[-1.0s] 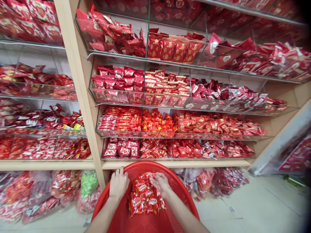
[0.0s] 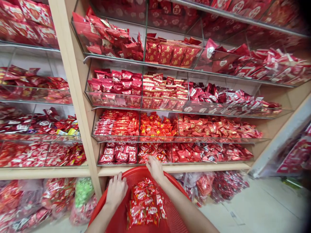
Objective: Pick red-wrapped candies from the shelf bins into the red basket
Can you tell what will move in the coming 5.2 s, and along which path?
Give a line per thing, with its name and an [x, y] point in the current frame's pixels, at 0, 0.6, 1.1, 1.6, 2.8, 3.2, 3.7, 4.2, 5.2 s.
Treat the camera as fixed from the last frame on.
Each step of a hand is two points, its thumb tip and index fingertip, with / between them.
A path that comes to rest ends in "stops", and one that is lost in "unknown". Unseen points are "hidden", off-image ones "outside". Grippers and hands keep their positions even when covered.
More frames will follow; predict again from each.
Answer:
red plastic basket: [143, 209] [143, 211] [144, 217] [145, 218] [144, 221] [144, 220] [146, 218] [146, 221] [146, 221]
red-wrapped candy: hidden [149, 152] [153, 182] [165, 201] [161, 194] [158, 191] [157, 191] [157, 191] hidden
red-wrapped candy: hidden hidden hidden hidden hidden hidden hidden [152, 154] [150, 187]
right hand: [148, 162]/[146, 160] [149, 152]/[146, 153] [157, 178]/[158, 180] [166, 196]/[166, 196] [163, 191]/[162, 194] [161, 192]/[158, 191] [152, 160]/[152, 162] [150, 154]/[149, 156] [154, 183]/[153, 183]

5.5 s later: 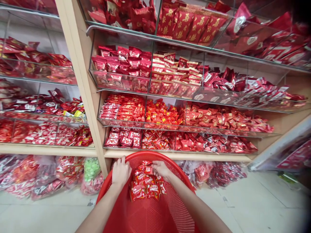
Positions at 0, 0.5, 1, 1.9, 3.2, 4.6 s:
red-wrapped candy: [149, 168] [156, 171] [156, 168] [158, 172] [160, 175] hidden
right hand: [151, 166]/[151, 163] [160, 164]/[161, 164] [158, 162]/[157, 162] [163, 174]/[159, 171] [156, 157]/[155, 157] [164, 164]/[162, 165]

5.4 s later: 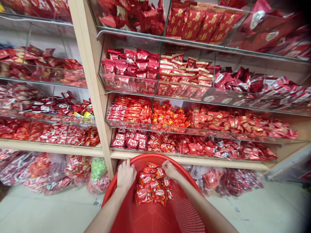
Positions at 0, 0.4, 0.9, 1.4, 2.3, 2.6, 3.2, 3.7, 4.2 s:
red-wrapped candy: hidden hidden hidden hidden [173, 149] [154, 165] [160, 171] stops
right hand: [163, 166]/[162, 167] [162, 164]/[162, 166] [160, 174]/[161, 167] [166, 151]/[168, 152] [173, 144]/[173, 146] [159, 163]/[163, 163] [168, 185]/[168, 185] [167, 185]/[167, 181] [167, 185]/[167, 180]

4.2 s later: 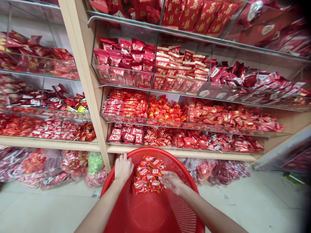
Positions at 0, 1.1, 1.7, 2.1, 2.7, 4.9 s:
red plastic basket: [151, 195] [152, 192] [153, 193] [152, 194] [152, 194] [147, 179]
right hand: [163, 176]/[163, 172] [129, 194]/[126, 190] [123, 211]/[121, 196] [154, 171]/[156, 157] [154, 169]/[155, 159] [150, 129]/[150, 125]

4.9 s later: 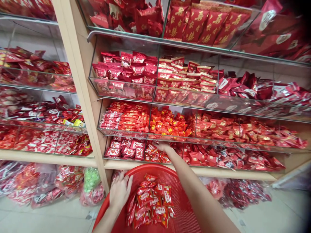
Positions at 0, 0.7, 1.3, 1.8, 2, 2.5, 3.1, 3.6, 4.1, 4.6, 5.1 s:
red plastic basket: [148, 207] [156, 218] [156, 219] [158, 222] [158, 228] [161, 232] [161, 232] [161, 232] [161, 232] [158, 219] [152, 218]
left hand: [131, 177]/[131, 178] [134, 180]/[132, 181] [133, 181]/[132, 183] [133, 181]/[131, 183] [134, 181]/[132, 182] [145, 184]/[145, 176] [145, 180]/[145, 182] [148, 187]/[147, 185] [149, 192]/[149, 192] [131, 177]/[130, 172] [132, 171]/[123, 173]
right hand: [152, 142]/[153, 138] [157, 155]/[158, 146] [168, 151]/[164, 142] [171, 150]/[167, 145] [167, 167]/[164, 159] [156, 187]/[151, 184] [157, 179]/[152, 177] [163, 184]/[162, 177] [160, 193]/[159, 185] [179, 172]/[178, 174] [171, 169]/[170, 174]

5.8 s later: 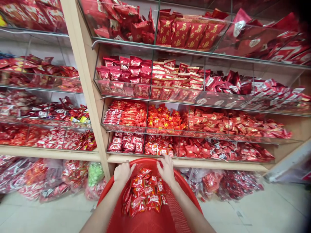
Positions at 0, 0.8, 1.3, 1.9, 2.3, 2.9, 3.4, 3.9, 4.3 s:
red-wrapped candy: hidden [154, 167] [153, 178] [151, 178] [155, 176] stops
right hand: [159, 163]/[157, 161] [161, 161]/[159, 164] [153, 174]/[151, 177] [149, 177]/[150, 183] [165, 155]/[162, 157] [167, 151]/[167, 151] [166, 150]/[166, 148] [160, 153]/[158, 148] [161, 153]/[160, 150]

